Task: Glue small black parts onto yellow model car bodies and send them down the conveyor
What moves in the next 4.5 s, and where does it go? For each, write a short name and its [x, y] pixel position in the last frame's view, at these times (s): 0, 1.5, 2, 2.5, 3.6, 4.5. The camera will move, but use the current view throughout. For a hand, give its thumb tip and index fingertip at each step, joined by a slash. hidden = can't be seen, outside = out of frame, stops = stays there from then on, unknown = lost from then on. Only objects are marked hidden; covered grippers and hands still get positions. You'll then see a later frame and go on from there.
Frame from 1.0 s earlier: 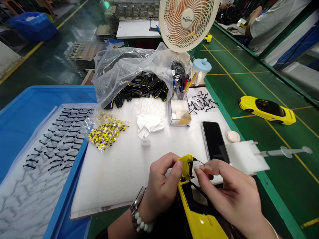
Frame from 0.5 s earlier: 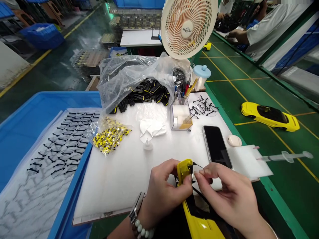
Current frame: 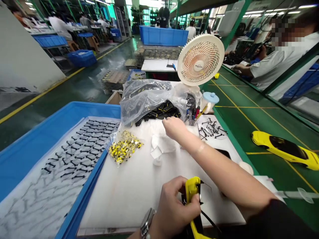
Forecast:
yellow model car body: [198, 219] outside outside outside outside outside
black door panel with yellow trim: hidden hidden [222, 232] [224, 233] [217, 213] [211, 204]
small black-edged clear window piece: [205, 190] [220, 205] [225, 214] hidden hidden hidden
left hand: [193, 197]/[191, 198] [205, 211]/[206, 207] [203, 229]/[221, 207] [205, 233]/[222, 212] [213, 222]/[214, 215] [211, 212]/[213, 215]

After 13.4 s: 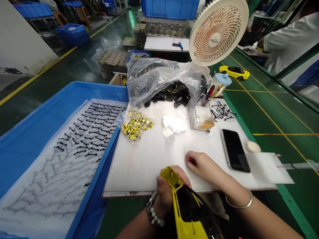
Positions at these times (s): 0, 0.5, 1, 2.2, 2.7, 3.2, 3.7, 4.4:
yellow model car body: [192, 214] [204, 220] [206, 223] [210, 218] [210, 215] [209, 213] [210, 210] [209, 206]
tiny yellow side mirror: [188, 160] [190, 172] [192, 168] [195, 180] [195, 180] [197, 179] [199, 180] [196, 179]
left hand: [154, 175]/[191, 190] [168, 171]/[185, 170] [170, 170]/[185, 167] [184, 198]/[198, 186] [193, 216]/[198, 192] [190, 211]/[197, 178] [205, 220]/[197, 181] [201, 207]/[192, 184]
right hand: [189, 161]/[186, 162] [191, 178]/[195, 172] [194, 177]/[191, 162] [193, 177]/[203, 184] [200, 186]/[207, 195] [200, 169]/[201, 179] [196, 159]/[199, 165] [202, 181]/[204, 190]

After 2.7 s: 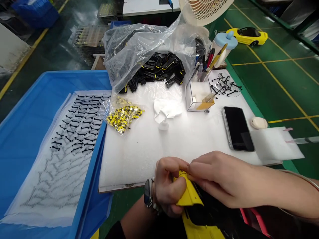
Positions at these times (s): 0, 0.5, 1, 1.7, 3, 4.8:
yellow model car body: [204, 218] [204, 215] [205, 212] [204, 205] [199, 207] [201, 206]
tiny yellow side mirror: [188, 173] [190, 173] [192, 175] [189, 173] [188, 175] [185, 163]
small glue bottle with white tissue: [162, 121] [162, 121] [162, 121] [162, 121] [162, 121] [246, 139]
left hand: [184, 221]/[191, 188] [180, 217]/[191, 171] [198, 228]/[190, 175] [191, 215]/[185, 179] [190, 208]/[195, 177] [162, 153]/[185, 163]
right hand: [194, 180]/[202, 190] [194, 160]/[196, 169] [190, 149]/[194, 154] [197, 173]/[200, 183] [161, 130]/[168, 127] [242, 141]/[248, 136]

